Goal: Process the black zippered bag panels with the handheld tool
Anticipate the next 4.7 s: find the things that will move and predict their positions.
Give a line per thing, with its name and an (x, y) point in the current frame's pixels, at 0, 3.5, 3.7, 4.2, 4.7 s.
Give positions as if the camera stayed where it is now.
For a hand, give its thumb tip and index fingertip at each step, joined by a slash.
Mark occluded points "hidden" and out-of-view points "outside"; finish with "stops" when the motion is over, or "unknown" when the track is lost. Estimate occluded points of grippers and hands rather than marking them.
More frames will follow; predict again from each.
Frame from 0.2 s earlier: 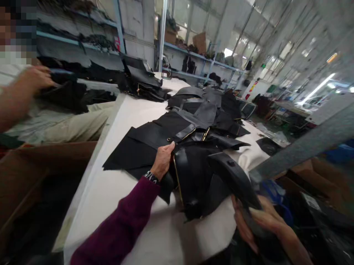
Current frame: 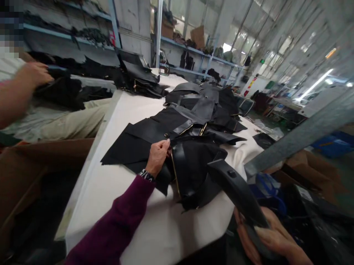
long black strap-like tool: (242, 197) hidden (249, 213) (256, 242) outside
black bag panel with gold zipper: (195, 171) (180, 182) (179, 181) (180, 176) (184, 179)
left hand: (172, 141)/(172, 148) (157, 188)/(156, 204) (160, 191)/(160, 205) (187, 207)/(182, 221) (195, 219)/(193, 231)

